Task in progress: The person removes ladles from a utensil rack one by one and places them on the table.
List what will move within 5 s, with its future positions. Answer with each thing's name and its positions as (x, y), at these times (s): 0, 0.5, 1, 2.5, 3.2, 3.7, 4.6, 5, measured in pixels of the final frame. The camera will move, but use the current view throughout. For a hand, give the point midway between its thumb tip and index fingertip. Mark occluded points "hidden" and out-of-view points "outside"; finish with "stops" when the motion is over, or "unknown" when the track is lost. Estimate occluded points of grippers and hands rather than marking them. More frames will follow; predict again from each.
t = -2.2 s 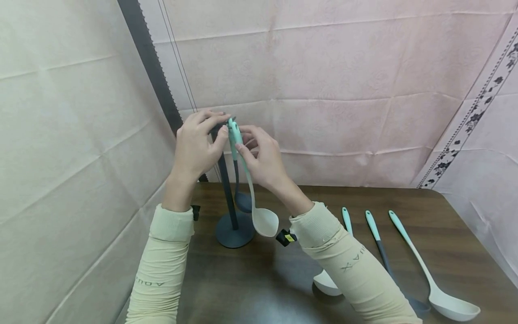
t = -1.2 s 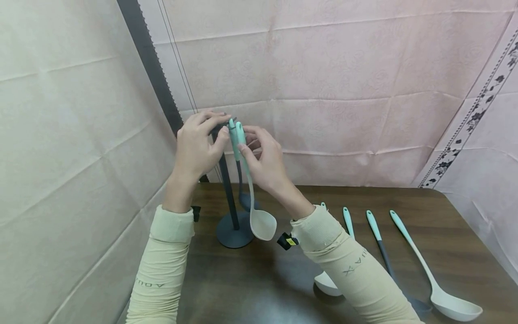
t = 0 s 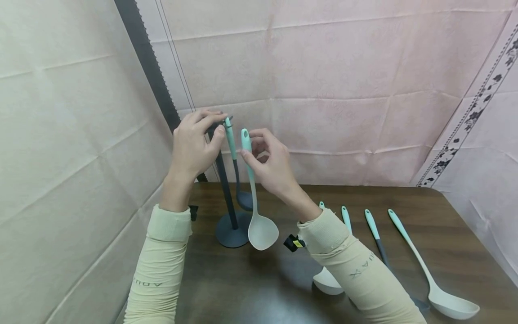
white ladle with mint handle: (254, 197) (257, 203) (263, 212) (273, 220) (276, 222) (279, 223) (286, 227) (290, 230)
right hand: (242, 144) (248, 147) (256, 151) (268, 157) (272, 160) (275, 162) (285, 170) (290, 176)

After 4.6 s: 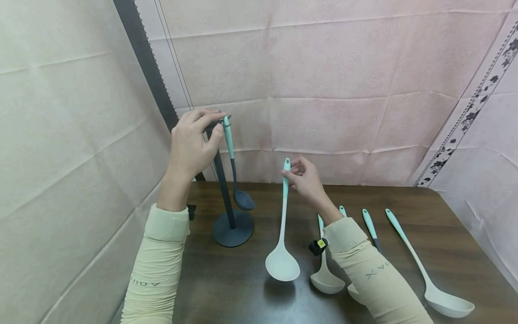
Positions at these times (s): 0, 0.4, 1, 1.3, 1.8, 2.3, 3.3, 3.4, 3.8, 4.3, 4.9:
white ladle with mint handle: (283, 226) (287, 228) (290, 234) (291, 236) (293, 239) (294, 241) (295, 245) (295, 246) (295, 246) stops
right hand: (283, 169) (288, 175) (291, 181) (293, 185) (295, 189) (295, 192) (296, 200) (296, 201) (296, 204) (296, 208) (296, 210)

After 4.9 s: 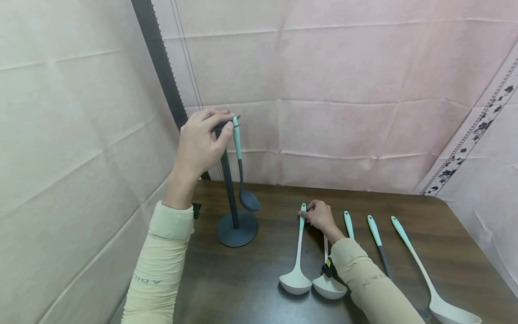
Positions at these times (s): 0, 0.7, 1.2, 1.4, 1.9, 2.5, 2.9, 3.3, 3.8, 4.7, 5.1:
left hand: (231, 120) (226, 123) (224, 121) (225, 121) (220, 115) (229, 117) (227, 120) stops
right hand: (301, 212) (301, 213) (301, 212) (301, 212) (302, 211) (301, 208) (287, 186) (269, 168) (248, 152) (235, 147) (234, 149)

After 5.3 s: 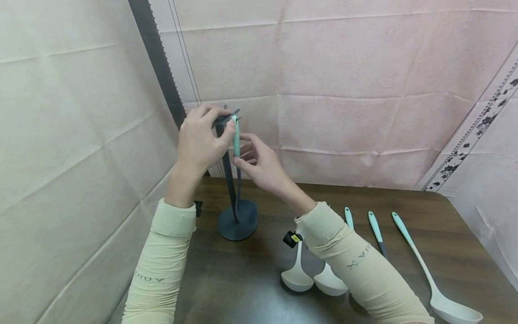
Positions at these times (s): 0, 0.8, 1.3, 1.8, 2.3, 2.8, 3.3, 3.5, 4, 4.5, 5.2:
dark gray ladle with mint handle: (239, 176) (248, 179) (251, 181) (255, 183) (255, 181) (256, 179) (259, 181) (260, 182) (263, 183) (264, 186) (266, 193)
right hand: (232, 147) (238, 154) (240, 155) (241, 155) (243, 153) (246, 151) (253, 148) (255, 149) (256, 155) (259, 157) (266, 159)

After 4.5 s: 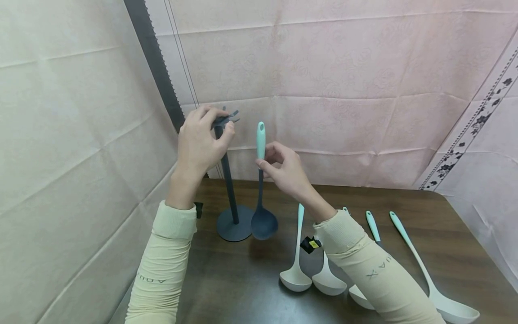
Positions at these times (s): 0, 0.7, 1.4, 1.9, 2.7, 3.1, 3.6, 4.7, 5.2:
dark gray ladle with mint handle: (261, 186) (263, 194) (265, 201) (266, 205) (267, 216) (268, 218) (268, 225) (269, 233) (270, 237)
right hand: (256, 158) (263, 160) (267, 166) (269, 172) (270, 182) (271, 184) (271, 192) (272, 200) (271, 203)

